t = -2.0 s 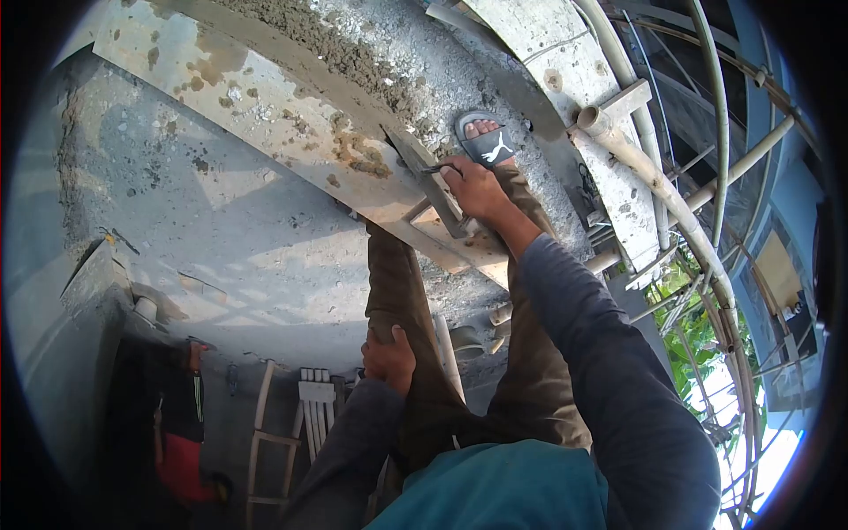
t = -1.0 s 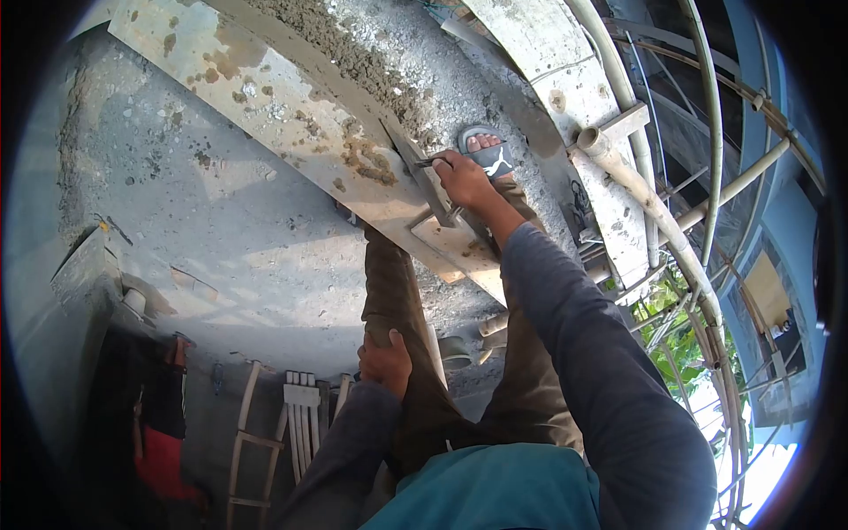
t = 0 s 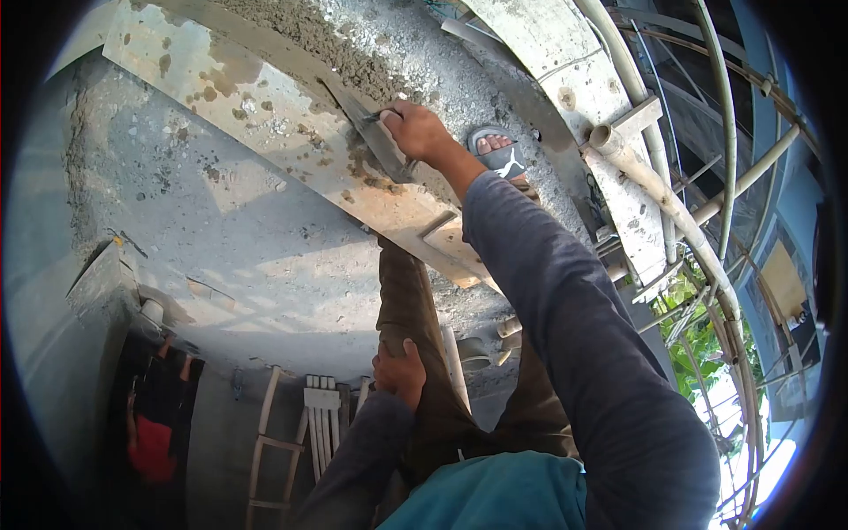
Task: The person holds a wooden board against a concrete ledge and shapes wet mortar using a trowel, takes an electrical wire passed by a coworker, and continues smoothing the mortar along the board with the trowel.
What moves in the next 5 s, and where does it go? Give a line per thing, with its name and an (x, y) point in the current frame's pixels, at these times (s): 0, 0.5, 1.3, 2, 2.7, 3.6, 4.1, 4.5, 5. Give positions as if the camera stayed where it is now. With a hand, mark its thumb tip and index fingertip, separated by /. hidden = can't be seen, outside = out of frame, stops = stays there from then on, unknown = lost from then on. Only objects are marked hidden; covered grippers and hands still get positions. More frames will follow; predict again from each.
metal finishing trowel: (370, 130) (469, 213) (441, 184) (584, 156) (589, 322) (527, 381) (547, 309) (541, 297) (539, 290)
left hand: (410, 340)/(382, 342) (410, 339)/(382, 341) (408, 341)/(381, 343) (426, 349)/(393, 350) (452, 419)/(425, 393) (450, 388)/(432, 376) (484, 367)/(461, 370) stops
right hand: (387, 112)/(389, 111) (475, 195)/(476, 195) (450, 172)/(452, 168) (615, 184)/(606, 160) (604, 341)/(597, 329) (543, 387)/(554, 364) (563, 303)/(558, 298) (556, 286)/(550, 283) (550, 278)/(547, 275)

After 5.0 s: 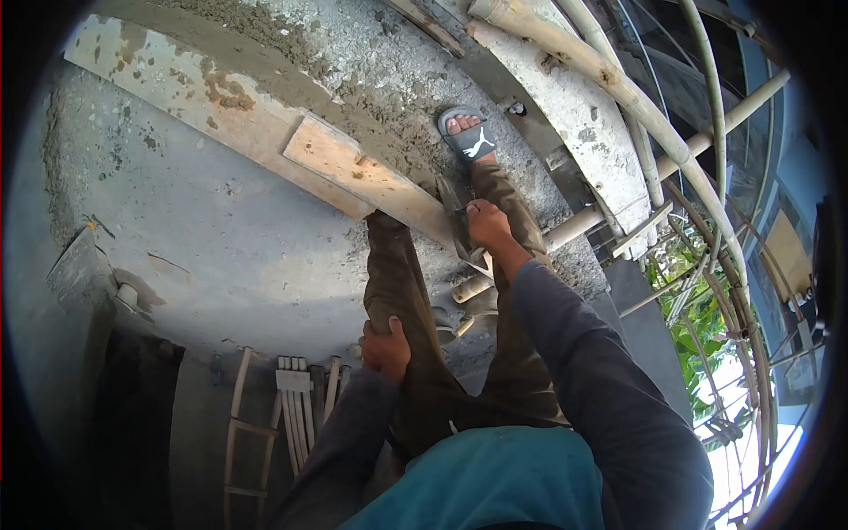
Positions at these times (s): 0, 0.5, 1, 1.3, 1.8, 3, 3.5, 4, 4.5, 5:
metal finishing trowel: (456, 219) (448, 201) (461, 196) (437, 188) (430, 181) (435, 191) (445, 210) (458, 226) (455, 224) (464, 225)
left hand: (394, 317)/(368, 321) (399, 315)/(370, 316) (342, 160)/(288, 134) (347, 155)/(296, 128) (347, 156)/(295, 128) (333, 150)/(299, 131) (318, 145)/(299, 128) (327, 147)/(297, 129) (346, 155)/(297, 129) (344, 156)/(295, 126)
right hand: (467, 200)/(467, 200) (450, 184)/(453, 180) (475, 175)/(473, 175) (443, 170)/(445, 168) (441, 167)/(443, 168) (445, 177)/(447, 176) (454, 195)/(454, 194) (468, 212)/(469, 212) (470, 211)/(468, 208) (478, 212)/(476, 212)

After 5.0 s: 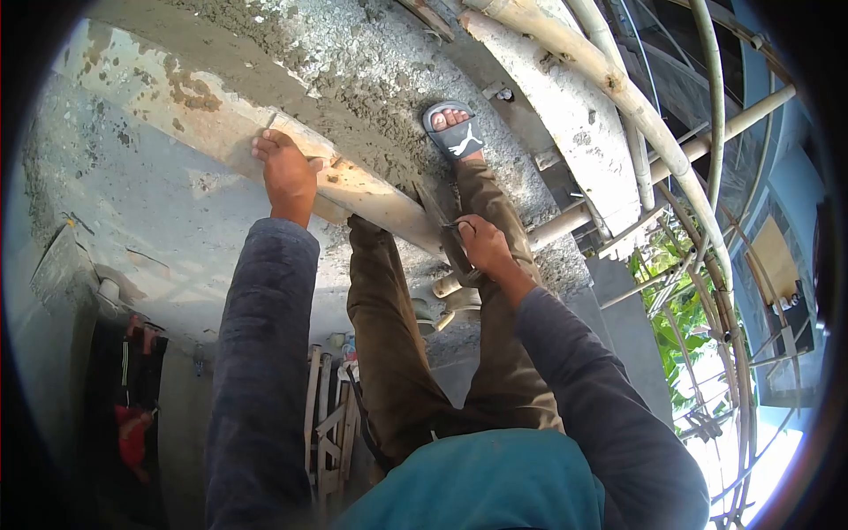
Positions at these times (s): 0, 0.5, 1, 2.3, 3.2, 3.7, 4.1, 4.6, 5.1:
metal finishing trowel: (447, 232) (421, 205) (424, 204) (393, 174) (363, 169) (374, 158) (367, 148) (427, 190) (503, 240)
left hand: (318, 158)/(265, 127) (317, 158)/(264, 127) (318, 159)/(264, 127) (325, 159)/(265, 130) (325, 158)/(267, 131) (322, 158)/(268, 131) (318, 162)/(268, 127) (313, 162)/(269, 129) (344, 184)/(303, 136)
right hand: (462, 220)/(460, 218) (441, 198)/(439, 195) (441, 190)/(440, 190) (404, 158)/(406, 163) (384, 153)/(386, 150) (385, 138)/(384, 139) (381, 133)/(380, 130) (445, 185)/(443, 180) (517, 266)/(513, 242)

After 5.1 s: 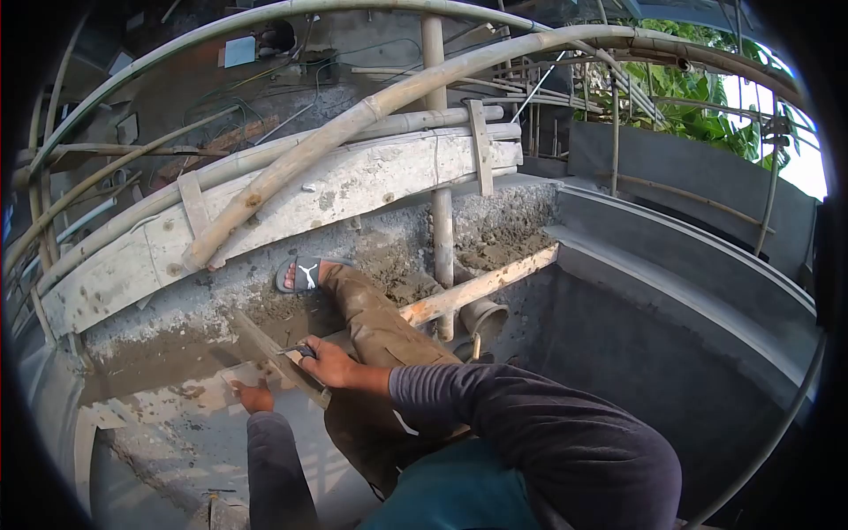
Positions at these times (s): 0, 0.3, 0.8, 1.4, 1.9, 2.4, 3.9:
metal finishing trowel: (282, 358) (294, 397) (411, 326) (480, 359) (395, 359) (409, 328) (410, 295)
left hand: (262, 375)/(229, 376) (280, 408)/(255, 401) (273, 461)/(250, 456) (326, 457)/(299, 453) (341, 409)/(321, 412) (331, 355)/(294, 368) (321, 341)/(280, 361)
right hand: (302, 358)/(304, 343) (319, 387)/(320, 365) (442, 334)/(444, 319) (494, 363)/(499, 345) (423, 358)/(415, 331) (420, 321)/(419, 306) (410, 284)/(412, 279)

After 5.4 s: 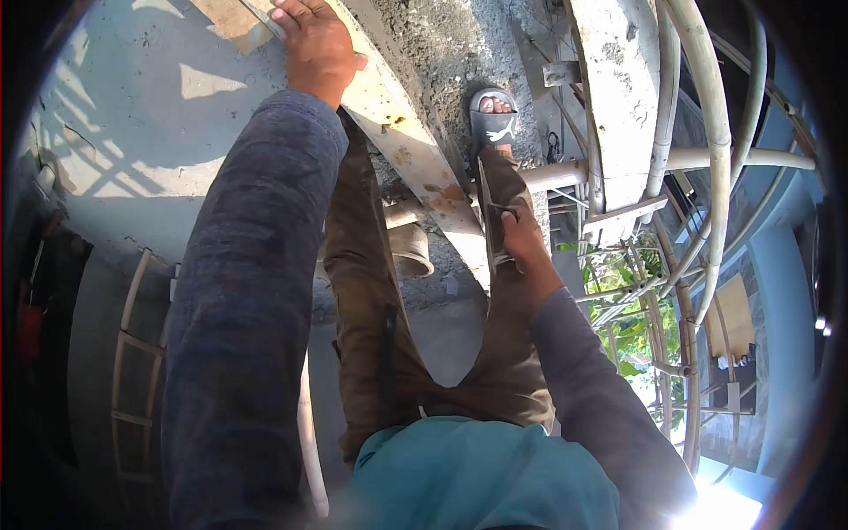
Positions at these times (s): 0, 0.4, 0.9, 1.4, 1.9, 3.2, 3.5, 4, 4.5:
metal finishing trowel: (490, 216) (472, 199) (473, 204) (474, 212) (476, 208) (461, 169) (431, 118) (414, 88) (409, 85)
left hand: (361, 63)/(299, 2) (359, 60)/outside (356, 60)/outside (359, 51)/outside stops
right hand: (506, 208)/(509, 204) (484, 195)/(487, 192) (485, 196)/(487, 194) (487, 203)/(490, 201) (488, 200)/(490, 198) (473, 162)/(475, 158) (455, 119)/(456, 116) (441, 90)/(445, 87) (437, 85)/(439, 83)

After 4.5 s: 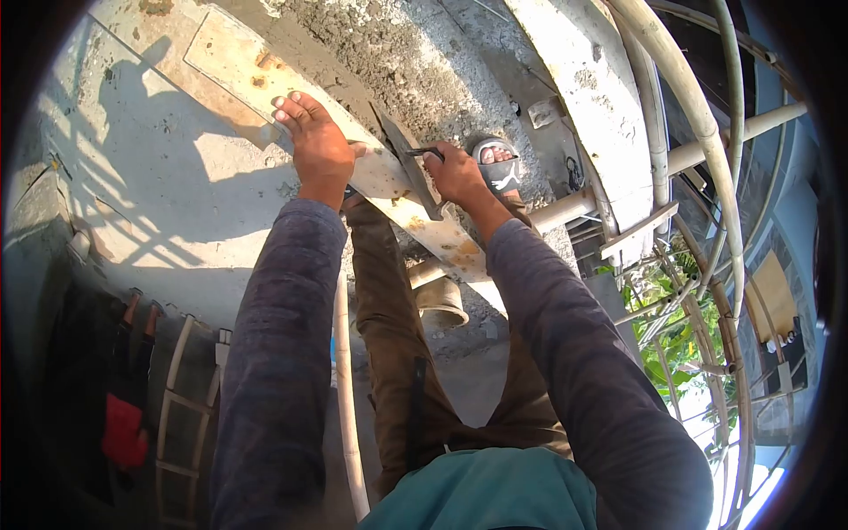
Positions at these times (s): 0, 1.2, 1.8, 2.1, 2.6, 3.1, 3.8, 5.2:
metal finishing trowel: (407, 159) (394, 151) (354, 101) (366, 127) (346, 100) (350, 99) (380, 137) (378, 121)
left hand: (364, 138)/(296, 90) (339, 126)/(292, 94) (328, 120)/(294, 95) (326, 122)/(293, 95) (326, 123)/(295, 92) (334, 126)/(298, 93) (360, 135)/(297, 90) (360, 142)/(296, 94)
right hand: (430, 156)/(433, 151) (405, 132)/(410, 126) (368, 90)/(373, 88) (378, 106)/(382, 101) (363, 86)/(368, 83) (366, 86)/(370, 82) (396, 121)/(397, 114) (399, 115)/(402, 111)

